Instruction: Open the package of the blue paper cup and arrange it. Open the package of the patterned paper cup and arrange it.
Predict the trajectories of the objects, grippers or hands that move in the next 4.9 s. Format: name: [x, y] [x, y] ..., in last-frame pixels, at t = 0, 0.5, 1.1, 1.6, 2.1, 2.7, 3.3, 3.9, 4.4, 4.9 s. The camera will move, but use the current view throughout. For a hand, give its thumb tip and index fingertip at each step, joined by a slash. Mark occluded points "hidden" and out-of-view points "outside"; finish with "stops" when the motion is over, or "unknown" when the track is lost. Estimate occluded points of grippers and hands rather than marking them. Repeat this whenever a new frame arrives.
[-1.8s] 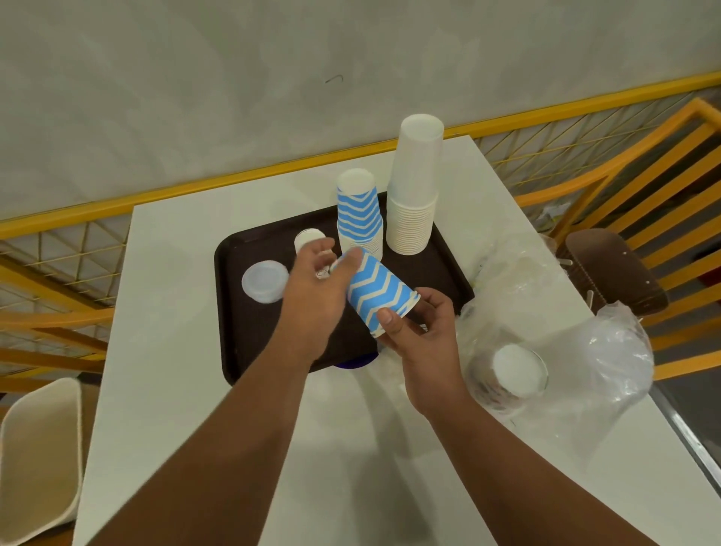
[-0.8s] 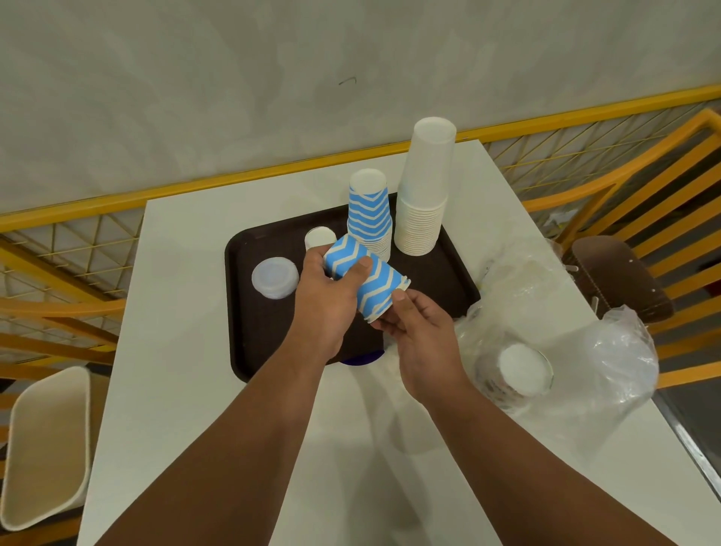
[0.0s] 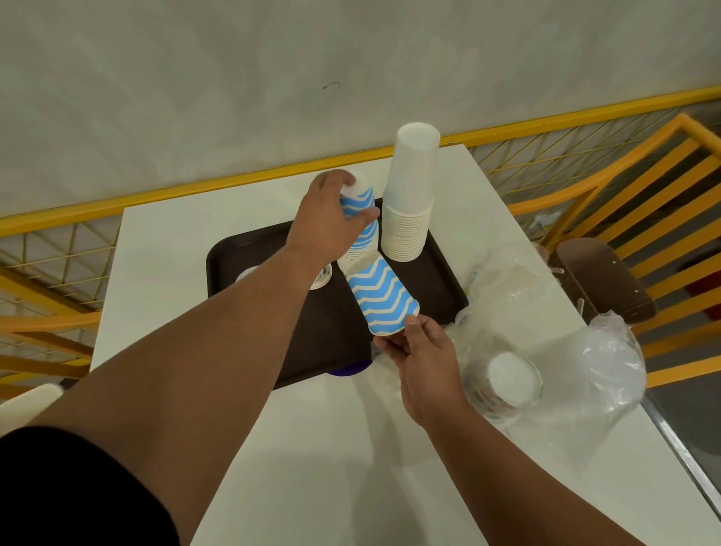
blue zigzag paper cup: [381, 294] [352, 273] [357, 166] [354, 207] stops
stack of patterned paper cups: [501, 384] [501, 384] [501, 384] [501, 384] [501, 384] [501, 384] [480, 427] [376, 450] [324, 457] [222, 385]
clear plastic cup sleeve: [499, 387] [499, 387] [499, 387] [499, 387] [499, 387] [499, 387] [477, 427] [379, 452] [328, 455] [262, 380]
left hand: [371, 206]/[351, 182] [343, 248]/[332, 226] [369, 175]/[347, 150] [362, 187]/[348, 166] [357, 245]/[328, 209] [537, 382]/[498, 317] [522, 459]/[513, 408] [437, 504]/[372, 439] [306, 460]/[302, 440] [224, 396]/[221, 363]
right hand: [407, 314]/[396, 310] [381, 293]/[365, 288] [347, 338]/[365, 304] [348, 337]/[364, 306] [369, 297]/[370, 262] [633, 374]/[591, 330] [534, 429]/[503, 399] [414, 441]/[393, 440] [356, 478]/[337, 465] [390, 416]/[427, 443]

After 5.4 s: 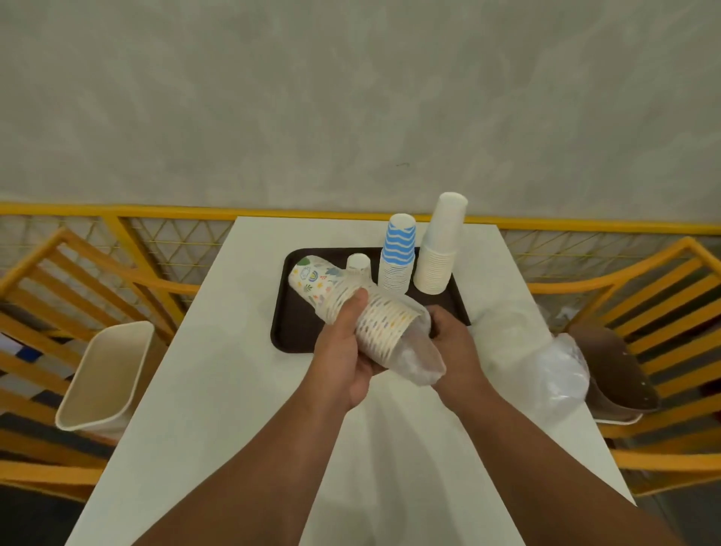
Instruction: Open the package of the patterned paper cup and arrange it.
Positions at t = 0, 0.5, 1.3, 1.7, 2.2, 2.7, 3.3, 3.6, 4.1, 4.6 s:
stack of patterned paper cups: [355, 307] [325, 291] [328, 275] [366, 280] [375, 304] [382, 301] [397, 295] [388, 305] [388, 377] [395, 384]
clear plastic cup sleeve: [377, 323] [360, 299] [356, 289] [377, 293] [372, 304] [370, 299] [353, 287] [346, 304] [387, 387] [401, 384]
left hand: [367, 295]/[369, 294] [336, 268]/[346, 272] [352, 262]/[352, 259] [358, 275]/[292, 246] [287, 240]/[297, 261] [312, 222]/[289, 265] [321, 222]/[313, 230] [344, 280]/[341, 252] [398, 375]/[382, 336] [435, 382]/[413, 311]
right hand: [403, 330]/[403, 324] [450, 306]/[444, 297] [393, 307]/[385, 290] [422, 294]/[408, 271] [421, 306]/[405, 290] [440, 308]/[415, 288] [444, 298]/[420, 282] [427, 310]/[406, 295] [397, 376]/[386, 374] [436, 366]/[419, 367]

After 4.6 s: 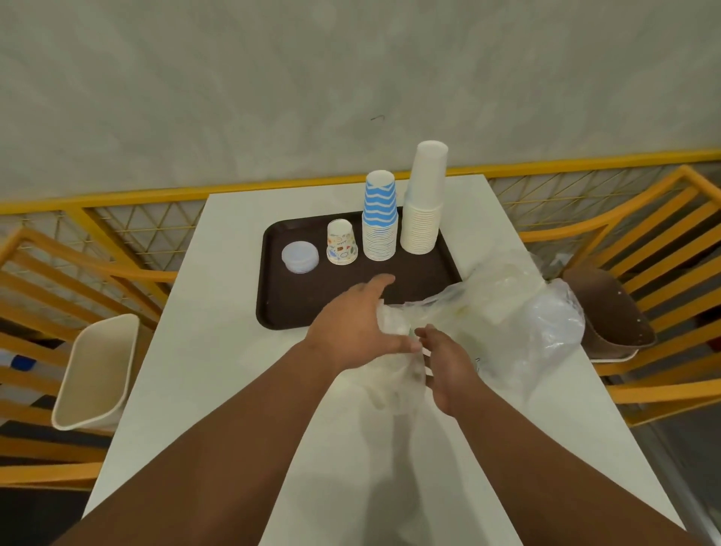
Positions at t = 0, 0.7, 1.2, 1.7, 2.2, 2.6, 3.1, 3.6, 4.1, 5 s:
clear plastic cup sleeve: [392, 349] [402, 249] [426, 208] [479, 220] [478, 258] [472, 294] [466, 297] [467, 301] [465, 304] [471, 300]
left hand: [424, 343]/[396, 272] [442, 181]/[410, 138] [428, 230]/[418, 222] [467, 212]/[460, 223] [471, 267]/[461, 253] [465, 319]/[463, 322] [464, 318]/[466, 295] [464, 319]/[460, 314] [453, 336]/[452, 320] [465, 315]/[449, 306]
right hand: [427, 327]/[410, 330] [419, 197]/[421, 190] [502, 149]/[500, 145] [525, 200]/[517, 143] [489, 249]/[463, 239] [485, 295]/[474, 296] [462, 289]/[468, 287] [464, 295]/[474, 287] [464, 296]/[472, 286] [461, 267]/[475, 266]

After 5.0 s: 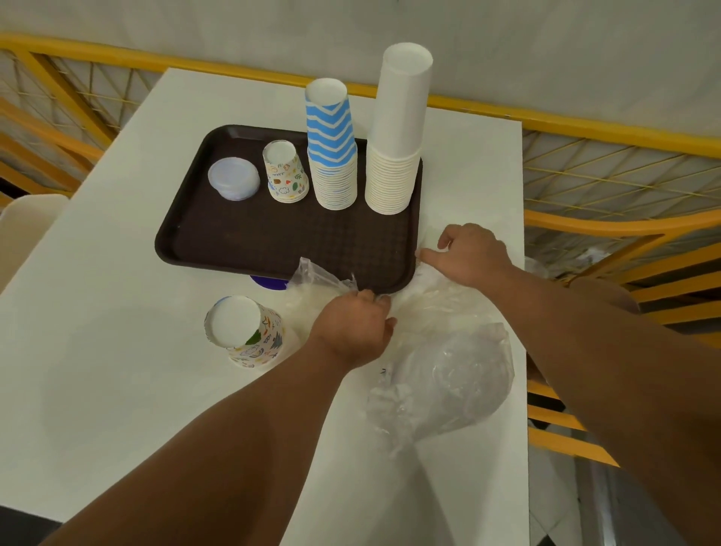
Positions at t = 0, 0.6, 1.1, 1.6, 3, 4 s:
stack of patterned paper cups: [247, 331] [247, 331] [255, 339] [246, 328] [292, 210] [294, 219]
patterned paper cup: hidden hidden hidden hidden [295, 173] [249, 168]
left hand: [392, 312]/[385, 292] [368, 236]/[351, 236] [249, 368]/[279, 324] [231, 309]/[243, 282] [281, 175]/[285, 148] [276, 137]/[270, 105]
right hand: [416, 247]/[441, 250] [350, 153]/[375, 154] [317, 351]/[292, 346] [207, 356]/[261, 315] [259, 194]/[302, 188] [263, 200]/[302, 200]

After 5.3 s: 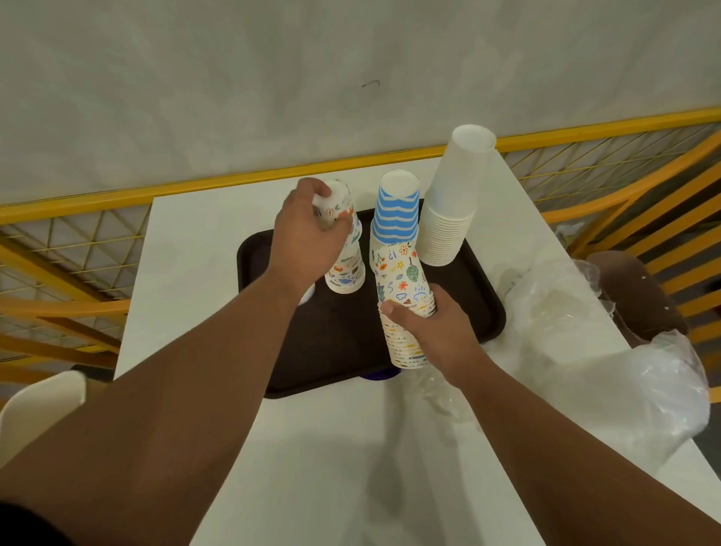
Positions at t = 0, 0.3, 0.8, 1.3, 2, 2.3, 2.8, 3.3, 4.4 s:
patterned paper cup: [337, 211] [348, 255] [346, 259] [344, 264] hidden hidden hidden hidden hidden
patterned paper cup: hidden hidden [382, 264] [335, 205] [336, 241] hidden hidden hidden hidden
patterned paper cup: hidden hidden hidden hidden [390, 268] [374, 252] [344, 241] [342, 248] hidden
patterned paper cup: hidden hidden hidden hidden hidden hidden hidden [394, 270] [347, 253]
left hand: [345, 212]/[328, 194] [352, 258]/[341, 235] [382, 258]/[377, 235] [345, 200]/[323, 186] [390, 248]/[382, 228] [382, 235]/[360, 218] [354, 251]/[340, 223] [394, 263]/[385, 239] [349, 255]/[333, 231]
right hand: [385, 302]/[407, 284] [387, 305]/[408, 287] [371, 303]/[377, 283] [382, 305]/[406, 285] [376, 303]/[389, 288] [371, 307]/[393, 282] [390, 302]/[416, 287] [383, 305]/[391, 286] [388, 311]/[415, 291]

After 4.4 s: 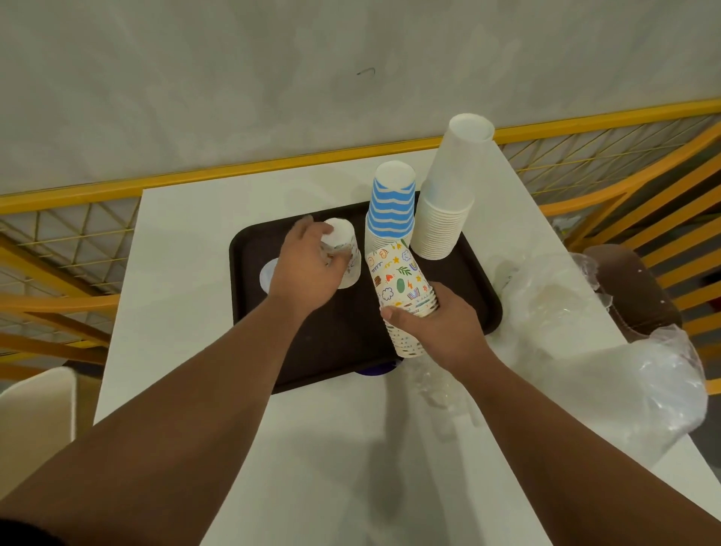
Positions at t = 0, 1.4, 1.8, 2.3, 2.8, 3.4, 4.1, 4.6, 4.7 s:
stack of patterned paper cups: [403, 298] [398, 302] [387, 296] [392, 294] [403, 302] [389, 303] [400, 311] [393, 316] [387, 319]
patterned paper cup: hidden [338, 245] [332, 231] [332, 231] hidden hidden hidden hidden hidden
patterned paper cup: hidden hidden [365, 268] [358, 247] [340, 235] [336, 238] hidden hidden hidden
patterned paper cup: hidden hidden hidden hidden hidden [372, 275] [341, 222] [337, 240] [337, 240]
left hand: [344, 249]/[327, 224] [342, 235]/[329, 213] [367, 254]/[351, 242] [361, 235]/[346, 228] [351, 243]/[333, 215] [371, 266]/[359, 246] [349, 225]/[331, 200] [379, 280]/[360, 256] [375, 286]/[355, 266]
right hand: [383, 307]/[411, 286] [381, 314]/[405, 289] [367, 309]/[386, 279] [371, 298]/[396, 271] [389, 306]/[417, 286] [373, 312]/[386, 285] [389, 320]/[404, 295] [379, 323]/[402, 300] [380, 325]/[399, 300]

